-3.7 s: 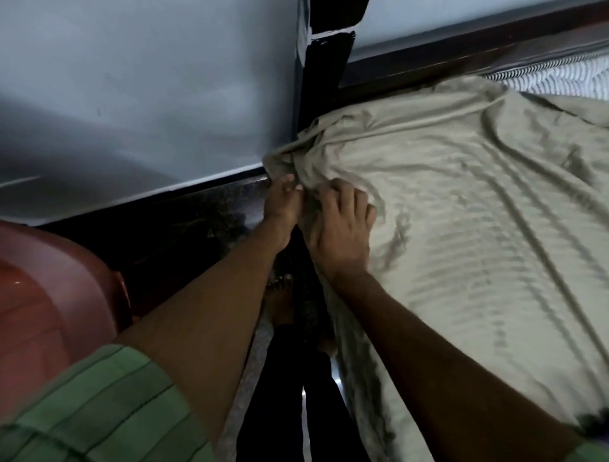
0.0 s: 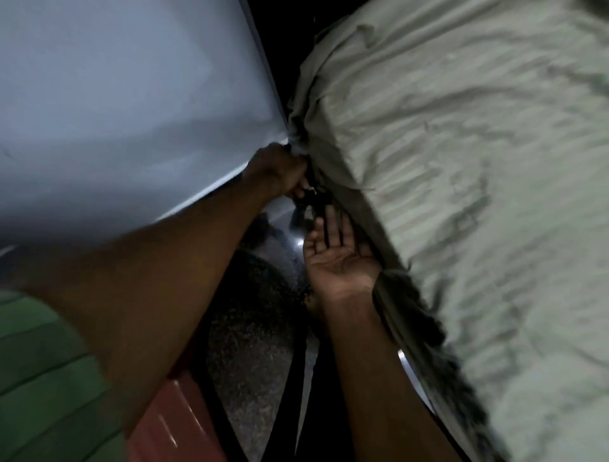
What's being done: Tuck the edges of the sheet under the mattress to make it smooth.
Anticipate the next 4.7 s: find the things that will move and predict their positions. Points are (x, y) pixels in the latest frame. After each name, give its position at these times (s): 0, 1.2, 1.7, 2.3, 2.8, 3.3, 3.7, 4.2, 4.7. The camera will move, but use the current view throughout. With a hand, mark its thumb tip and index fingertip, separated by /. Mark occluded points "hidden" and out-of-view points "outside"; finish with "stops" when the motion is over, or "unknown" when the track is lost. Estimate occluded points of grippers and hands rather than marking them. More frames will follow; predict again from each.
beige striped bed sheet: (485, 181) outside outside outside outside outside outside outside outside
left hand: (301, 159)/(307, 178) outside outside outside outside outside outside outside outside
right hand: (356, 232)/(337, 213) outside outside outside outside outside outside outside outside

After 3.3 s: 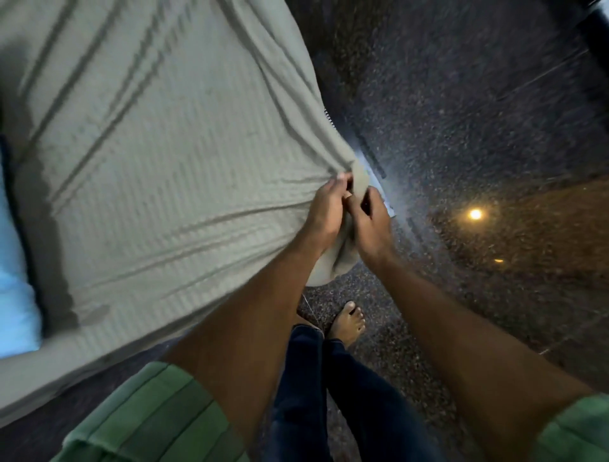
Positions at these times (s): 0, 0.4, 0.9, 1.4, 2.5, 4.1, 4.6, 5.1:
beige striped bed sheet: (162, 152) (186, 126) (202, 123) (208, 119) (233, 125) (233, 187) (231, 192) (227, 167)
left hand: (347, 178)/(361, 185) (345, 189)/(339, 174) (338, 189)/(339, 180) (358, 200)/(375, 185) (364, 213)/(370, 203) (300, 260)/(320, 252) (327, 246)/(338, 250) (368, 195)/(374, 183)
right hand: (341, 201)/(346, 195) (425, 196)/(423, 182) (393, 182)/(397, 179) (365, 216)/(368, 193) (329, 221)/(357, 207) (363, 249)/(356, 242) (354, 229)/(345, 227) (360, 215)/(357, 218)

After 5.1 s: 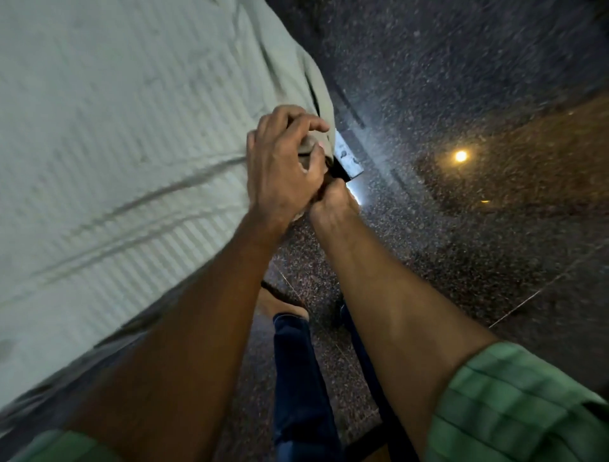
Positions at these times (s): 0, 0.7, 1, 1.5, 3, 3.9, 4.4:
beige striped bed sheet: (124, 133) (151, 151) (154, 160) (138, 145) outside stops
left hand: (317, 147)/(324, 130) (301, 239)/(306, 233) (301, 232)/(300, 205) (293, 232)/(295, 210) (274, 6)/(286, 6) unknown
right hand: (320, 176)/(319, 180) (311, 193)/(310, 194) (317, 198)/(313, 190) (326, 193)/(313, 189) (334, 30)/(339, 41) unknown

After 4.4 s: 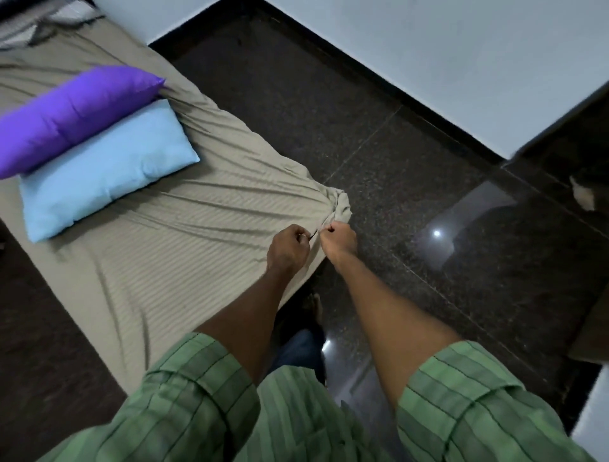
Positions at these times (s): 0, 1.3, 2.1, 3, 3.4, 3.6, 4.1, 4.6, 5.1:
beige striped bed sheet: (167, 229) (216, 242) (241, 236) (256, 230) (272, 230) (269, 230) (274, 223) (257, 223) (237, 225)
left hand: (301, 238)/(309, 237) (332, 221)/(329, 218) (349, 229)/(336, 223) (339, 204)/(343, 205) (351, 193)/(349, 194) (357, 190)/(366, 193) (368, 193)/(375, 196) (379, 173)/(364, 188) (356, 187)/(347, 186)
right hand: (325, 234)/(324, 240) (335, 211)/(332, 210) (343, 202)/(336, 204) (372, 177)/(371, 179) (343, 181)/(342, 196) (345, 170)/(345, 183) (358, 161)/(355, 168) (365, 186)/(347, 181) (339, 188)/(324, 186)

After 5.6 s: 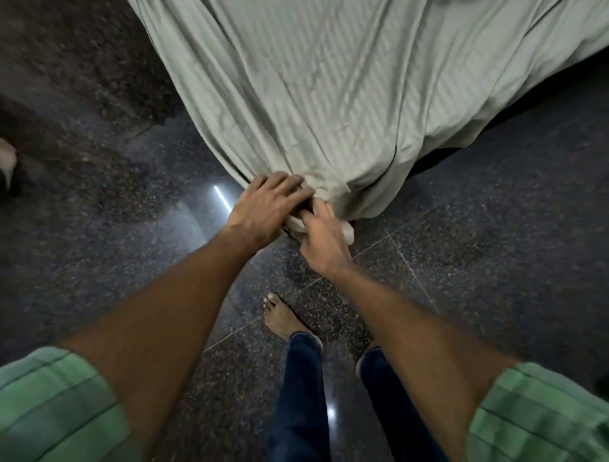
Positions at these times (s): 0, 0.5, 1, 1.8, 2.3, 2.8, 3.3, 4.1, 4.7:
beige striped bed sheet: (333, 76) (319, 73) (317, 79) (325, 93) (327, 106) (336, 110) (332, 122) (337, 132) (334, 131)
left hand: (284, 213)/(309, 182) (283, 193)/(295, 186) (277, 206)/(289, 202) (297, 211)/(283, 211) (325, 223)/(329, 215) (320, 221)/(328, 209) (307, 217)/(314, 203) (308, 243)/(302, 249) (320, 234)/(321, 223)
right hand: (307, 234)/(299, 217) (313, 222)/(307, 201) (319, 231)/(320, 214) (322, 227)/(312, 221) (348, 197)/(343, 197) (361, 198)/(348, 193) (366, 177)/(336, 174) (340, 235)/(335, 241) (329, 209)/(331, 212)

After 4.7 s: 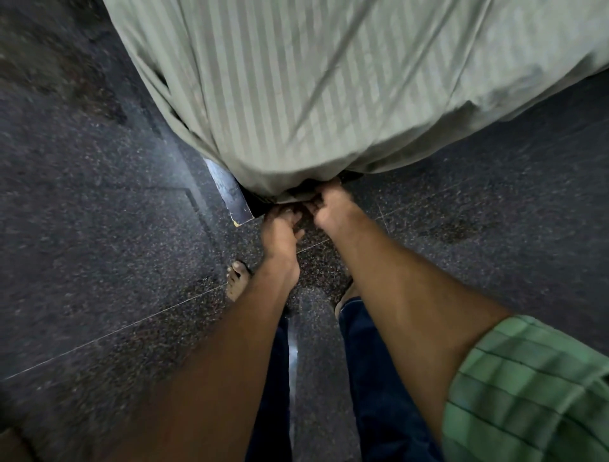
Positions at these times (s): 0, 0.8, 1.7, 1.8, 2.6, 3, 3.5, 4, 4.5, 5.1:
beige striped bed sheet: (333, 71) (333, 58) (332, 69) (333, 67) outside outside outside outside outside outside
left hand: (292, 218)/(295, 204) (288, 217)/(294, 203) (290, 190)/(302, 176) (291, 197)/(302, 186) (515, 159)/(503, 174) unknown
right hand: (310, 184)/(314, 185) (358, 171)/(330, 169) (349, 161)/(314, 150) (351, 165)/(316, 160) (515, 165)/(497, 174) outside unknown

